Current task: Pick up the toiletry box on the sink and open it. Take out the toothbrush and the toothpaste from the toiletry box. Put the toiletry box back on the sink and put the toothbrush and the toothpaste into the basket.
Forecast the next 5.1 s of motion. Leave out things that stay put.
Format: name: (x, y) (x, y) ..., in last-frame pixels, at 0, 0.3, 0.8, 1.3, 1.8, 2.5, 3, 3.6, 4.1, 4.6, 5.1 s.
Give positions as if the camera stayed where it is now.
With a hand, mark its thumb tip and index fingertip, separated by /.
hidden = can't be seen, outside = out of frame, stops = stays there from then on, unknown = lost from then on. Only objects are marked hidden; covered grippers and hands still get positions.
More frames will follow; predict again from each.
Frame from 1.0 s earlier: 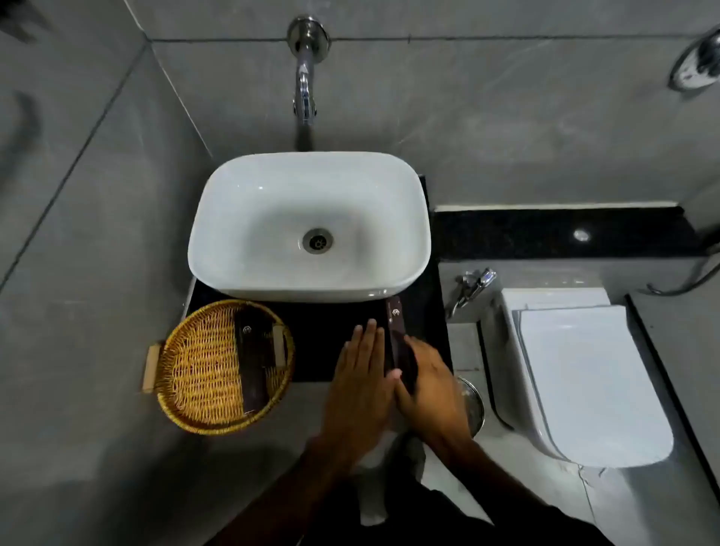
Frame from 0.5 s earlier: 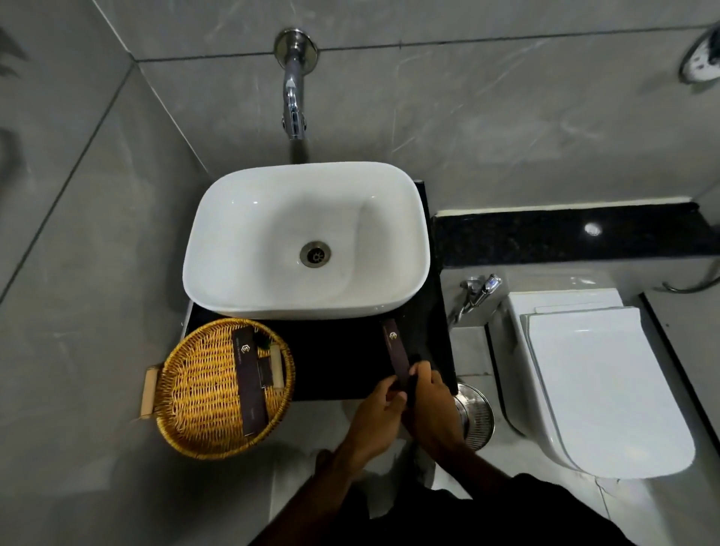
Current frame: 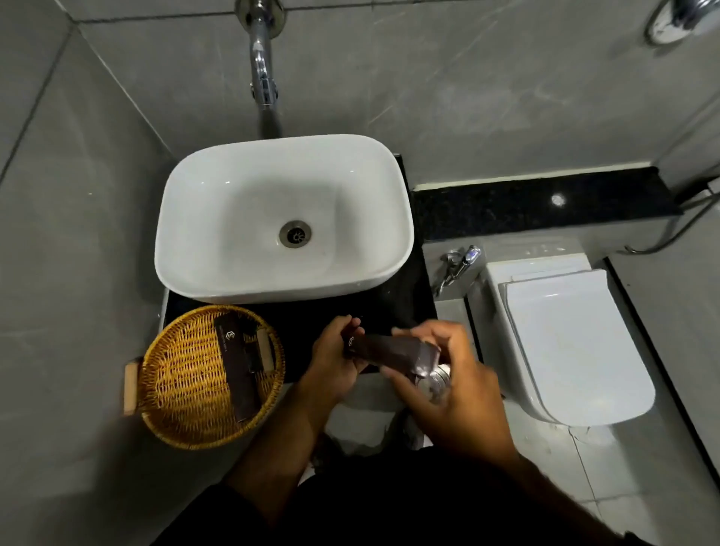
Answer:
slim dark brown toiletry box: (391, 351) (370, 316) (380, 329) (458, 361) (421, 410) (468, 384) (459, 411) hidden hidden hidden hidden
white toothbrush: hidden hidden hidden hidden (390, 364) (384, 398) (407, 465) (253, 416) (205, 373) (204, 352) (199, 359)
small red and white toothpaste tube: hidden hidden hidden (354, 371) (374, 350) (369, 370) (367, 396) (183, 383) (182, 378) (188, 367) (180, 364)
left hand: (355, 320)/(359, 323) (364, 322)/(380, 324) (363, 335)/(375, 338) (364, 355)/(370, 367) (382, 345)/(391, 362) (374, 358)/(382, 377) (354, 355)/(373, 385) (185, 386)/(208, 377) (185, 386)/(187, 390) (189, 372)/(195, 391) (186, 370)/(198, 392)
right hand: (382, 378)/(407, 334) (350, 346)/(382, 290) (335, 375)/(380, 288) (465, 377)/(577, 280) (415, 485)/(412, 430) (467, 410)/(480, 394) (365, 427)/(349, 430) (242, 400)/(227, 401) (206, 379)/(207, 377) (205, 374)/(211, 363) (200, 365)/(197, 367)

